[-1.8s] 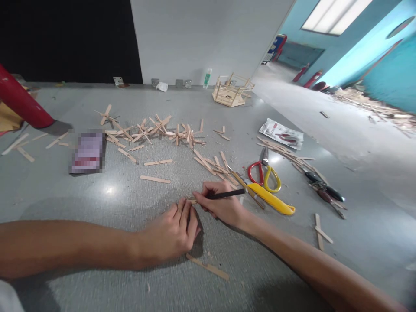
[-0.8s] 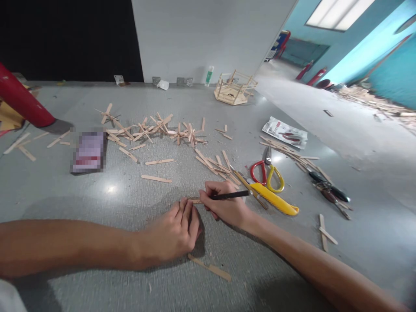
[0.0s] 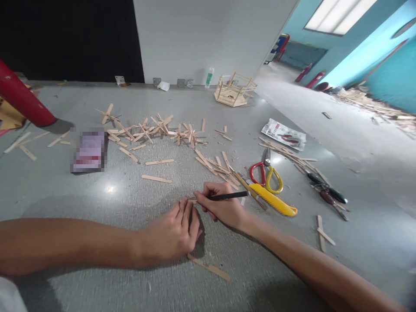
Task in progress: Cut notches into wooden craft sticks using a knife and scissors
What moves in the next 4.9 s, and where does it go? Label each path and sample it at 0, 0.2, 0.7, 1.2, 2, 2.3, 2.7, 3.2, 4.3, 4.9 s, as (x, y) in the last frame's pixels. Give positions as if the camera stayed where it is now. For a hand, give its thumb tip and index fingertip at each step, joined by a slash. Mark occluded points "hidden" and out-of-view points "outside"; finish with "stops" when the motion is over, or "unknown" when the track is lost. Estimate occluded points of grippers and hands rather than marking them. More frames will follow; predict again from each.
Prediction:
black pen: (228, 196) (227, 198) (228, 198) (228, 195) (228, 196) (228, 196) (227, 195) (227, 196) (241, 188) (217, 196)
left hand: (199, 227)/(196, 209) (199, 227)/(196, 210) (198, 228)/(195, 209) (197, 228)/(196, 209) (198, 227)/(196, 209) (198, 227)/(196, 208) (199, 227)/(196, 209) (197, 227)/(196, 209) (194, 224)/(195, 210) (175, 199)/(176, 208)
right hand: (193, 192)/(206, 205) (193, 194)/(206, 206) (194, 194)/(209, 205) (192, 191)/(206, 204) (194, 192)/(207, 204) (193, 192)/(205, 204) (193, 193)/(206, 205) (192, 193)/(206, 205) (202, 180)/(212, 194) (246, 164)/(244, 163)

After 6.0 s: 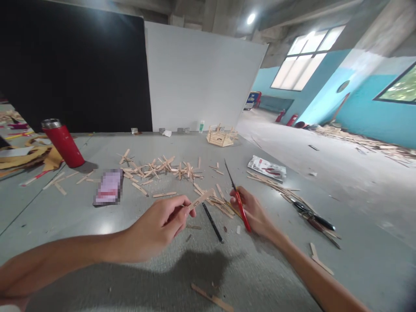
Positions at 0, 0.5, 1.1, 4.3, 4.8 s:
wooden craft stick: (198, 201) (203, 175) (229, 233) (223, 234) (222, 230)
red and yellow scissors: (237, 196) (231, 243) (236, 258) hidden (228, 253)
left hand: (194, 206)/(192, 222) (189, 180)/(188, 203) (210, 240)/(209, 264) (210, 241)/(208, 264) (213, 229)/(207, 259)
right hand: (225, 197)/(232, 200) (226, 250)/(197, 232) (233, 311)/(201, 245) unknown

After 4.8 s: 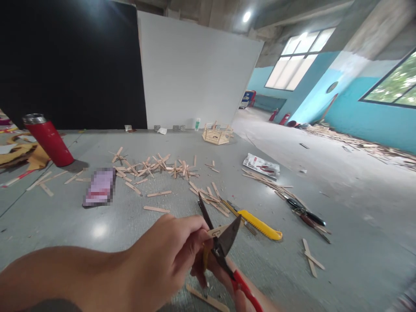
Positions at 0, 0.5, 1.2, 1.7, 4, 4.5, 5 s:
wooden craft stick: (218, 231) (220, 235) (218, 238) (217, 236) (223, 220) (217, 215) (204, 214)
red and yellow scissors: (224, 263) (225, 265) (222, 265) hidden (224, 261) (227, 248) hidden
left hand: (209, 231)/(202, 263) (213, 240)/(213, 271) (206, 246)/(207, 275) (211, 243)/(208, 276) (219, 222)/(207, 253) (211, 217)/(216, 232) (217, 221)/(204, 224)
right hand: outside/(188, 260) (228, 308)/(189, 245) (222, 302)/(190, 257) unknown

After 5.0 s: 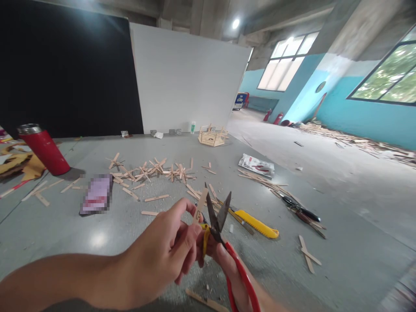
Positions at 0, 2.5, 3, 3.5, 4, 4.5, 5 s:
wooden craft stick: (198, 216) (192, 245) (194, 241) stops
yellow utility knife: (255, 224) (255, 222) (242, 219) (243, 233) (227, 237) stops
left hand: (210, 223)/(199, 226) (191, 238)/(193, 233) (181, 229)/(186, 232) (192, 269)/(198, 245) (193, 266)/(199, 242) (191, 268)/(199, 240) (190, 268)/(200, 240)

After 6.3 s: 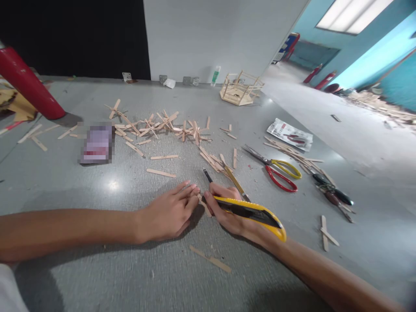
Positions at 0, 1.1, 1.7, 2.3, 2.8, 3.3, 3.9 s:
left hand: (195, 217)/(200, 197) (191, 213)/(201, 193) (188, 209)/(201, 194) stops

